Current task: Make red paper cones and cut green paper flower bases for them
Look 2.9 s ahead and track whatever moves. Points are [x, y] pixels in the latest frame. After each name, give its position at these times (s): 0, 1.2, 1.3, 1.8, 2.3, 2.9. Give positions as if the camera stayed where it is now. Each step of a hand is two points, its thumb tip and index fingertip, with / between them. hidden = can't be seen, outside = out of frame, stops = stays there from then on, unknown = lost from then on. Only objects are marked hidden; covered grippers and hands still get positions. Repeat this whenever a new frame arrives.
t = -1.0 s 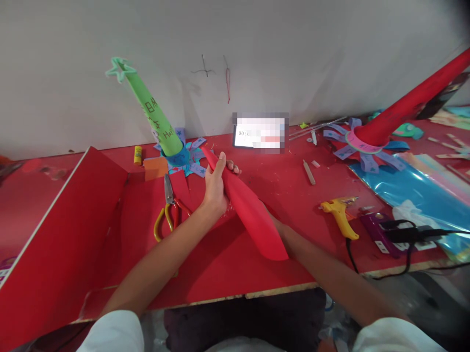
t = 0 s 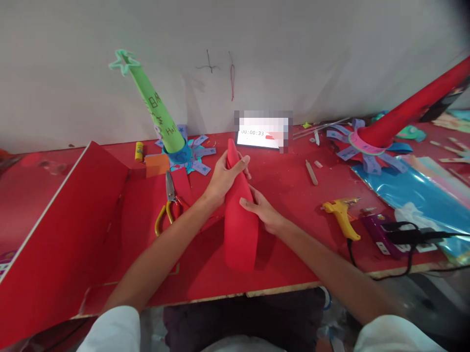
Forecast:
red paper cone: [240, 213] [247, 231] [248, 231] [251, 232] [260, 249] [256, 232]
left hand: [254, 155]/[242, 160] [258, 176]/[265, 181] [258, 176]/[265, 183] [260, 163]/[260, 184] [270, 177]/[269, 182] [255, 162]/[250, 166]
right hand: [236, 200]/[232, 185] [254, 181]/[250, 178] [254, 180]/[251, 178] [256, 181]/[256, 179] [262, 174]/[250, 201] [246, 187]/[239, 186]

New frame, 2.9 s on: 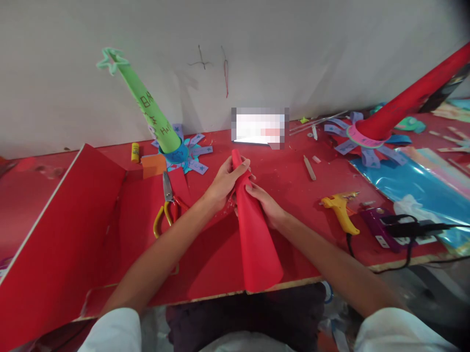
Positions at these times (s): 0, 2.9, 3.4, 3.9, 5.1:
red paper cone: [254, 230] [254, 210] [260, 217] [239, 201] [254, 225]
left hand: [251, 160]/[246, 163] [219, 133]/[213, 155] [239, 149]/[230, 163] [208, 128]/[202, 144] [247, 150]/[238, 160]

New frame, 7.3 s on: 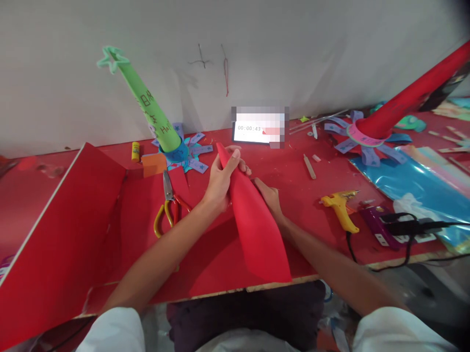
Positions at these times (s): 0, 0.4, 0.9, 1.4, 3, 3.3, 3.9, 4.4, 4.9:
red paper cone: [256, 221] [261, 221] [265, 221] [267, 217] [289, 216] [263, 224] [224, 200] [224, 209] [225, 194]
left hand: [242, 148]/[239, 152] [240, 148]/[240, 152] [235, 144]/[246, 146] [243, 149]/[249, 145] [240, 148]/[240, 155] [240, 148]/[240, 159] [216, 137]/[211, 145] [217, 134]/[221, 144] [213, 131]/[207, 142]

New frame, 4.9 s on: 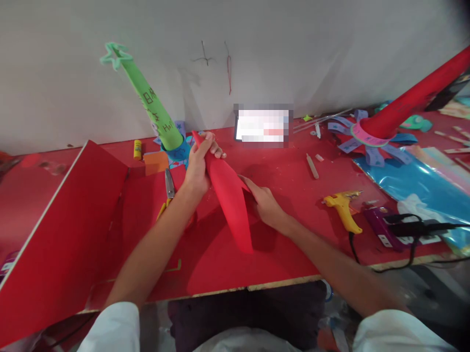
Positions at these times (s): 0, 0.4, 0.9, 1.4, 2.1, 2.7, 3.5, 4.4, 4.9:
red paper cone: [228, 193] [220, 183] [214, 175] [216, 178] [218, 177] [216, 180] [218, 177] stops
left hand: [216, 129]/[210, 140] [202, 127]/[193, 139] [183, 127]/[177, 138] [176, 118]/[179, 131] [176, 115]/[188, 136] [171, 113]/[174, 132] [187, 118]/[192, 136] [190, 115]/[197, 134] [182, 111]/[183, 132]
right hand: [246, 198]/[233, 175] [250, 194]/[236, 185] [256, 187]/[243, 174] [246, 194]/[234, 175] [247, 192]/[235, 173] [246, 199]/[235, 176] stops

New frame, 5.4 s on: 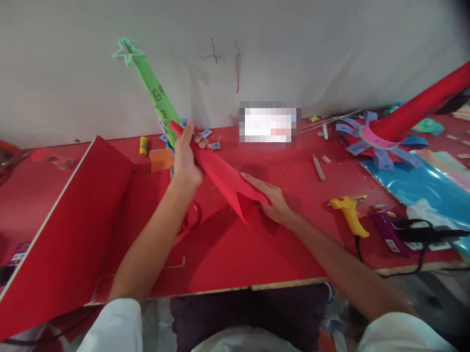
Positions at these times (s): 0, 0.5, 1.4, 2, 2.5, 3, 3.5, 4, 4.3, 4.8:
red paper cone: [222, 174] [226, 175] [253, 209] [257, 202] [254, 210] [255, 214] [258, 221] [258, 217] [244, 198] [240, 195]
left hand: [191, 115]/[193, 132] [189, 104]/[190, 125] [253, 145]/[253, 154] [252, 164]/[263, 155] [250, 169]/[260, 165] [257, 161]/[254, 171] [264, 164]/[268, 165] [269, 164]/[268, 161] [241, 144]/[242, 145] [239, 140]/[244, 143]
right hand: [251, 198]/[242, 174] [259, 185]/[251, 171] [246, 188]/[243, 179] [254, 182]/[252, 175] [251, 182]/[252, 174] [253, 182]/[255, 175] [255, 180]/[250, 186] [251, 182]/[248, 182] [249, 192]/[240, 176] [243, 199]/[237, 177]

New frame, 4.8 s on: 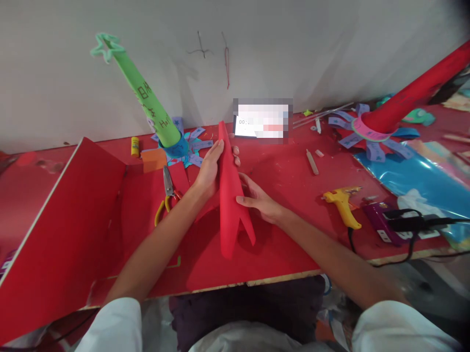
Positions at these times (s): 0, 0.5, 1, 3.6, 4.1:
red paper cone: [231, 193] [231, 192] [235, 194] [216, 209] [219, 214]
yellow hot glue gun: [342, 202] [342, 202] [342, 202] [339, 180] [250, 153]
left hand: [228, 138]/[234, 140] [227, 138]/[232, 137] [236, 145]/[236, 145] [215, 154]/[216, 167] [220, 157]/[221, 167]
right hand: [234, 197]/[229, 175] [236, 195]/[227, 172] [236, 185]/[230, 171] [322, 187]/[336, 178] [233, 159]/[241, 161]

